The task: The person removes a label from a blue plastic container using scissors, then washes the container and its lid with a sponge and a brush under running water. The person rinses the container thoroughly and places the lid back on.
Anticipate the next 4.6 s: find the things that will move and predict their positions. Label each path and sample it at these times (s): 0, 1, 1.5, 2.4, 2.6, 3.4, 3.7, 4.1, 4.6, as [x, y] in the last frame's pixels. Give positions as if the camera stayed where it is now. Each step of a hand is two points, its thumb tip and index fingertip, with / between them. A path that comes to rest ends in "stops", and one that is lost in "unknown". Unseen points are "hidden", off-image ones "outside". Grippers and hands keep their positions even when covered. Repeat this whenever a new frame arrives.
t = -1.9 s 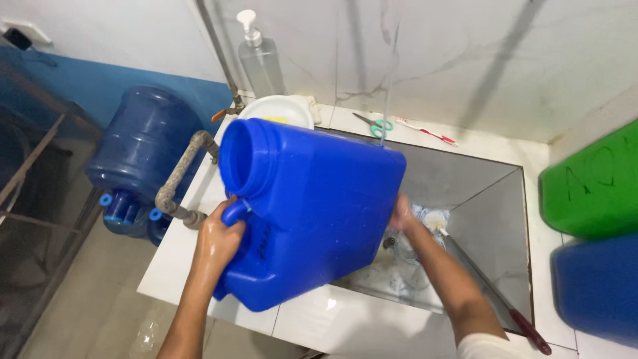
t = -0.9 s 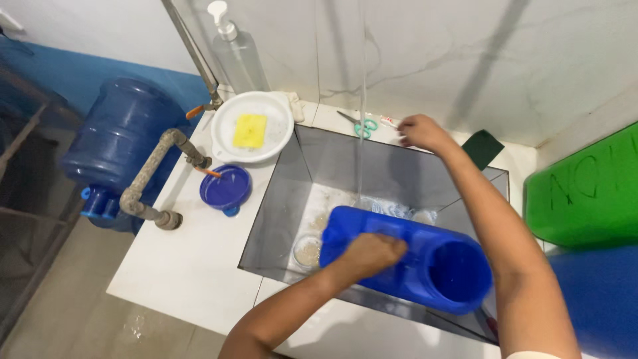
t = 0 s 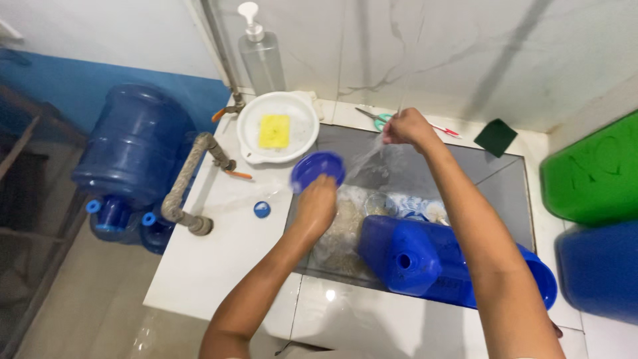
large round blue lid: [318, 173] [384, 142] [387, 146] [394, 136] [389, 143] [401, 129] [419, 140] [475, 154] [461, 162]
small blue screw cap: [261, 209] [261, 209] [261, 209] [261, 209] [261, 209] [347, 166] [368, 159] [394, 150] [394, 143]
left hand: [325, 197]/[329, 191] [381, 165]/[383, 160] [381, 172]/[381, 165] [365, 159]/[376, 149] [329, 172]/[331, 162] [341, 158]/[347, 158] [387, 145]/[392, 141] [394, 147]/[392, 139] [396, 133]/[396, 132]
right hand: [391, 124]/[385, 131] [393, 120]/[386, 127] [392, 122]/[392, 130] [393, 167]/[386, 159] [393, 167]/[380, 159] [393, 167]/[379, 156] [416, 162]/[414, 145] [486, 154]/[484, 150] [470, 157]/[469, 157]

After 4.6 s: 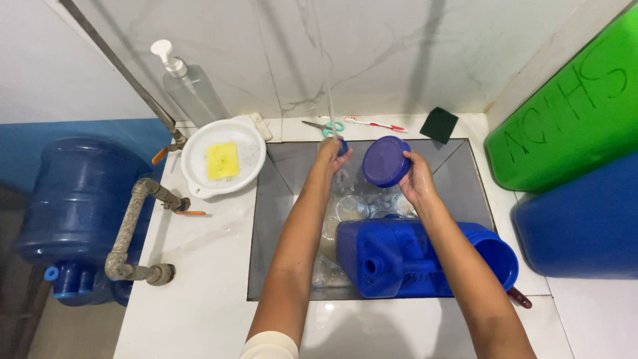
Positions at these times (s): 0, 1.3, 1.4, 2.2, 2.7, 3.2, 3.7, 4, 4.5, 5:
large round blue lid: [386, 162] [336, 160] [343, 146] [337, 146] [336, 144] [329, 163] [331, 156] [373, 178] [485, 237] [483, 260]
small blue screw cap: [341, 147] [351, 254] [359, 264] [366, 262] [370, 261] [366, 265] [366, 265] [366, 265] [363, 259] [361, 270]
left hand: [340, 137]/[340, 137] [361, 264]/[354, 246] [369, 280]/[358, 260] [377, 274]/[360, 262] [373, 272]/[359, 263] [325, 178]/[324, 171] [338, 152]/[334, 142] [353, 161]/[358, 168] [435, 272]/[427, 258] [432, 273]/[429, 263]
right hand: [406, 151]/[405, 150] [337, 177]/[336, 173] [343, 182]/[333, 172] [343, 183]/[326, 171] [335, 180]/[323, 174] [336, 152]/[332, 153] [326, 127]/[322, 137] [355, 185]/[359, 142] [467, 258]/[476, 212] [455, 257]/[487, 233]

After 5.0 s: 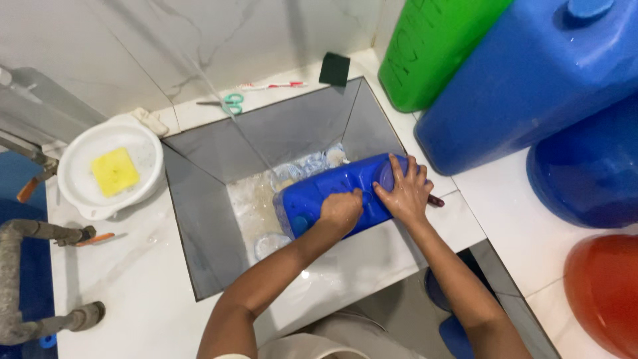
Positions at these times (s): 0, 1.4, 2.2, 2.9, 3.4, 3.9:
blue plastic jerrycan: [344, 199] [256, 185] [282, 168] [285, 172] [285, 171] [259, 192]
large round blue lid: [397, 176] [208, 138] [296, 123] [299, 123] [300, 125] [205, 148]
small blue screw cap: [300, 224] hidden hidden hidden [240, 212] hidden
left hand: [360, 203]/[355, 195] [223, 179]/[215, 181] [279, 165]/[273, 156] [285, 173]/[273, 166] [285, 173]/[273, 165] [227, 184]/[220, 185]
right hand: [374, 182]/[393, 150] [223, 108]/[223, 116] [300, 160]/[275, 133] [288, 129]/[308, 109] [282, 151]/[281, 121] [225, 108]/[226, 118]

